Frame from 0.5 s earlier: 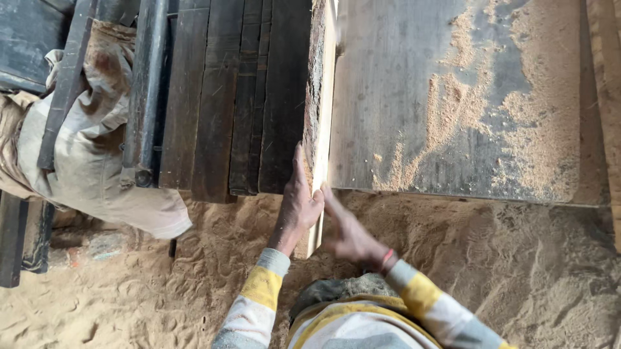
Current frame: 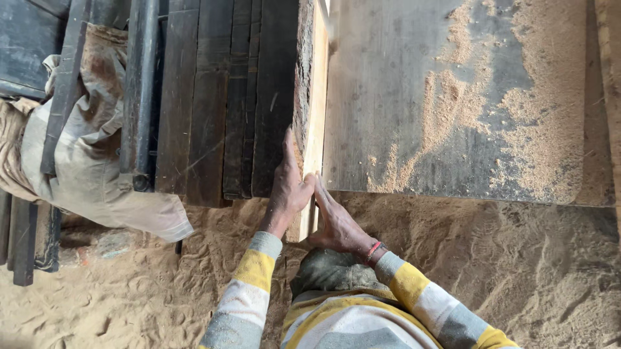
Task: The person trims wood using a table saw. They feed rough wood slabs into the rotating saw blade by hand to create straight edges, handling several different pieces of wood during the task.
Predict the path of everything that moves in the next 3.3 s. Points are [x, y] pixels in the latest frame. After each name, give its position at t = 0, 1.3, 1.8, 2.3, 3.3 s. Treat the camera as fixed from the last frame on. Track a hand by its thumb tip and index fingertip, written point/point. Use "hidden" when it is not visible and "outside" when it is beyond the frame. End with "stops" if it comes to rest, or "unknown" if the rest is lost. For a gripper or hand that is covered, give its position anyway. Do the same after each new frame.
rough bark-edged wood slab: [310, 102] [302, 69] [299, 53] [296, 26] hidden
left hand: [309, 172]/[286, 126] [304, 110]/[282, 62] [310, 94]/[280, 49] [293, 84]/[285, 61] [278, 63]/[273, 53]
right hand: [301, 244]/[317, 171] [300, 177]/[309, 134] [300, 146]/[306, 119] [299, 101]/[307, 90] [336, 145]/[340, 137]

